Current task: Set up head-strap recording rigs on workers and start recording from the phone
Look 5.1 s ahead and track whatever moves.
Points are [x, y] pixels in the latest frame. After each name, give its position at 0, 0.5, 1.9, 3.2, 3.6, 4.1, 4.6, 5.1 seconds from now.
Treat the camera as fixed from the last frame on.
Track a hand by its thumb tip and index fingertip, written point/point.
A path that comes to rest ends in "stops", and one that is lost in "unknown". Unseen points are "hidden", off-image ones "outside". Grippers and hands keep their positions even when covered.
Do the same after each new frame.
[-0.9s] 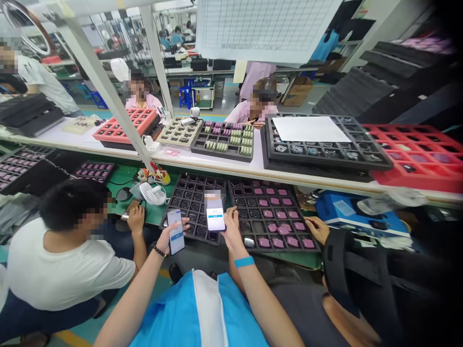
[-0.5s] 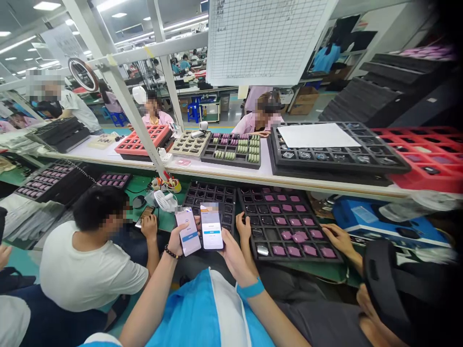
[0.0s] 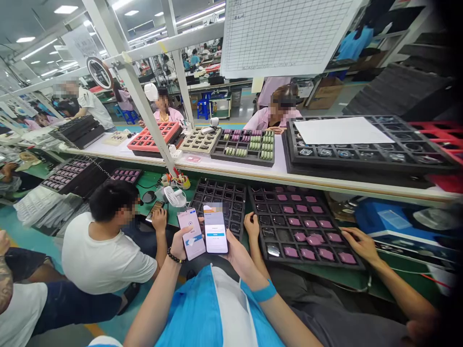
smartphone with dim gray screen: [192, 234] [191, 235] [193, 237] [196, 236] [195, 237] [194, 237] [198, 237] [203, 239]
smartphone with bright white screen: [216, 228] [216, 230] [218, 232] [221, 232] [221, 233] [220, 234] [224, 237] [227, 239]
left hand: [193, 226]/[202, 219] [192, 227]/[199, 216] [194, 230]/[204, 221] [197, 228]/[206, 221] [197, 229]/[206, 222] [196, 230]/[205, 221] [201, 230]/[209, 221] [207, 232]/[214, 222]
right hand: [227, 230]/[217, 226] [228, 231]/[214, 228] [223, 243]/[219, 228] [230, 236]/[222, 230] stops

